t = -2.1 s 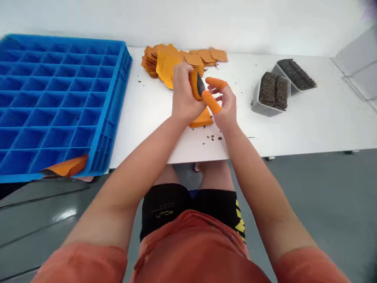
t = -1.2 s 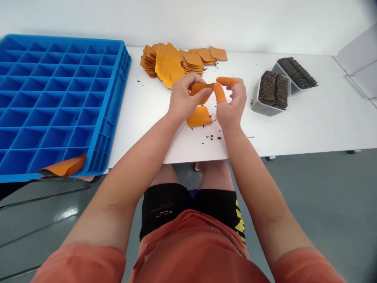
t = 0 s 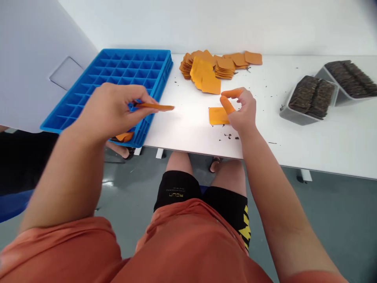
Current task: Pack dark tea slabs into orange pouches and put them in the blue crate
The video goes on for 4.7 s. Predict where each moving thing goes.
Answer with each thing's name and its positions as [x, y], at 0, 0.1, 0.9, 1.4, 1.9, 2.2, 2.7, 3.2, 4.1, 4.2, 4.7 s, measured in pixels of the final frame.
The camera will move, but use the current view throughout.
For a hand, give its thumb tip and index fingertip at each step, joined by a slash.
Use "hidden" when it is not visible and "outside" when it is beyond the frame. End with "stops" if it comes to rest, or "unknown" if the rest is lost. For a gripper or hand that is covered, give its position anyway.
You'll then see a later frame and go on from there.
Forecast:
orange pouch: [145, 109] [132, 112] [103, 124] [123, 135] [122, 136] [125, 138] [131, 133] [133, 128] stops
orange pouch: [219, 116] [219, 116] [219, 116] [219, 116] [219, 116] [219, 116] [219, 116] [221, 115] [215, 90] [215, 87] [226, 83]
right hand: [222, 99]/[222, 96] [220, 102]/[219, 99] [221, 105]/[220, 101] [222, 105]/[221, 103] [222, 105]/[220, 102] [222, 107]/[220, 107] [225, 96]/[239, 83] [229, 98]/[227, 106] [233, 92]/[241, 91] [235, 90]/[240, 87] [247, 81]/[242, 90]

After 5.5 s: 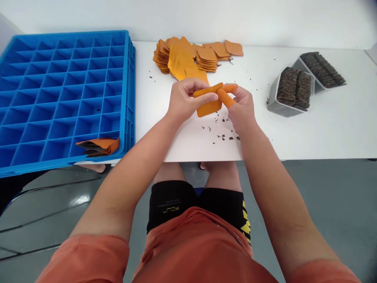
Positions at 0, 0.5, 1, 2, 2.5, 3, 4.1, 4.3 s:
orange pouch: [209, 99] [218, 90] [213, 90] [212, 97] [218, 92] [213, 98] stops
left hand: [216, 95]/[207, 93] [216, 92]/[213, 94] [220, 96]/[216, 87] [217, 96]/[208, 83] [220, 96]/[215, 95] [225, 109]/[215, 95] [218, 108]/[205, 97] [222, 108]/[211, 95]

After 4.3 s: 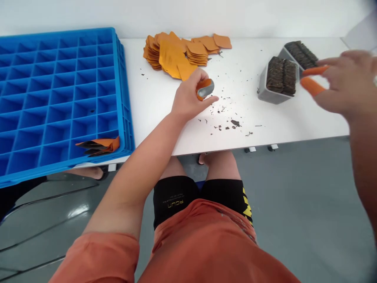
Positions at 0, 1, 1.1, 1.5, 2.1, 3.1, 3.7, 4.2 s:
dark tea slab: hidden hidden hidden hidden [311, 42] [213, 88] [202, 84] hidden
left hand: [216, 99]/[205, 87] [224, 98]/[201, 89] [224, 99]/[202, 89] [224, 100]/[201, 89] [223, 102]/[201, 90] [218, 104]/[201, 87] [211, 99]/[198, 87] [213, 93]/[199, 86]

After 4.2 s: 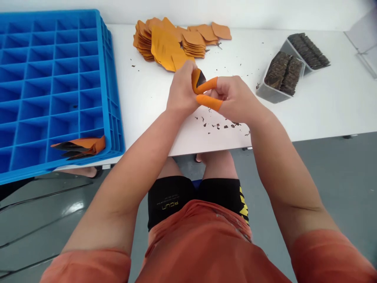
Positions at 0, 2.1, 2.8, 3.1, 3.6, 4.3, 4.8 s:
orange pouch: [198, 81] [96, 144] [90, 136] stops
orange pouch: [182, 61] [182, 61] [189, 63] [187, 63] [211, 46] [220, 62] [218, 78]
left hand: [212, 89]/[197, 79] [121, 165]/[95, 125] [195, 74]/[184, 48] [194, 73]/[182, 62] [201, 55]/[196, 70] [221, 79]/[215, 61] [224, 96]/[215, 79]
right hand: [198, 97]/[203, 94] [203, 102]/[199, 101] [209, 89]/[205, 91] [208, 90]/[203, 91] [218, 74]/[226, 58] [227, 68]/[227, 75] [223, 70]/[222, 87]

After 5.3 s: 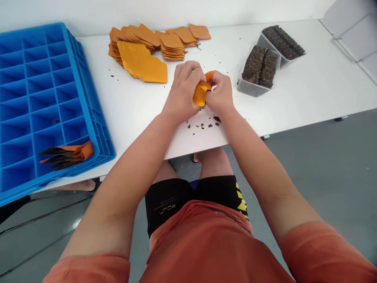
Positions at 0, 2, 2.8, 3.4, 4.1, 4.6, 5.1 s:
orange pouch: [201, 93] [190, 82] [182, 70] [190, 78] [186, 82] [94, 78] [69, 125]
left hand: [204, 92]/[203, 87] [206, 93]/[192, 65] [198, 83]/[183, 63] [200, 87]/[196, 68] [179, 83]/[180, 87] [91, 75]/[73, 75] unknown
right hand: [193, 90]/[199, 85] [200, 69]/[196, 68] [184, 86]/[192, 69] [206, 78]/[202, 76] [202, 79]/[201, 71] [208, 76]/[194, 73] [200, 81]/[191, 74]

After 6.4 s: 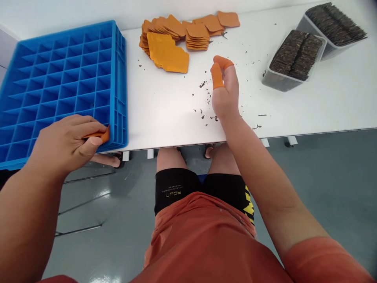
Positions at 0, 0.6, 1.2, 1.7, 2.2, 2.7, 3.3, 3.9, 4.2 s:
orange pouch: [97, 136] [102, 124] stops
orange pouch: [160, 44] [160, 44] [160, 44] [162, 44] [161, 42] [188, 39] [214, 57] [216, 63] [213, 68]
left hand: [106, 137]/[105, 137] [101, 126]/[112, 105] [192, 77]/[173, 53] [184, 72]/[172, 51] [170, 55]/[165, 55] [187, 33]/[173, 48] [218, 42]/[214, 54] [224, 92]/[229, 54] [224, 79]/[231, 64]
right hand: [215, 68]/[209, 58] [215, 68]/[211, 62] [208, 71]/[209, 64] [208, 69]/[208, 63] [212, 69]/[212, 64] [212, 69]/[215, 61] [222, 56]/[218, 57] [217, 56]/[228, 75] [205, 61]/[229, 80]

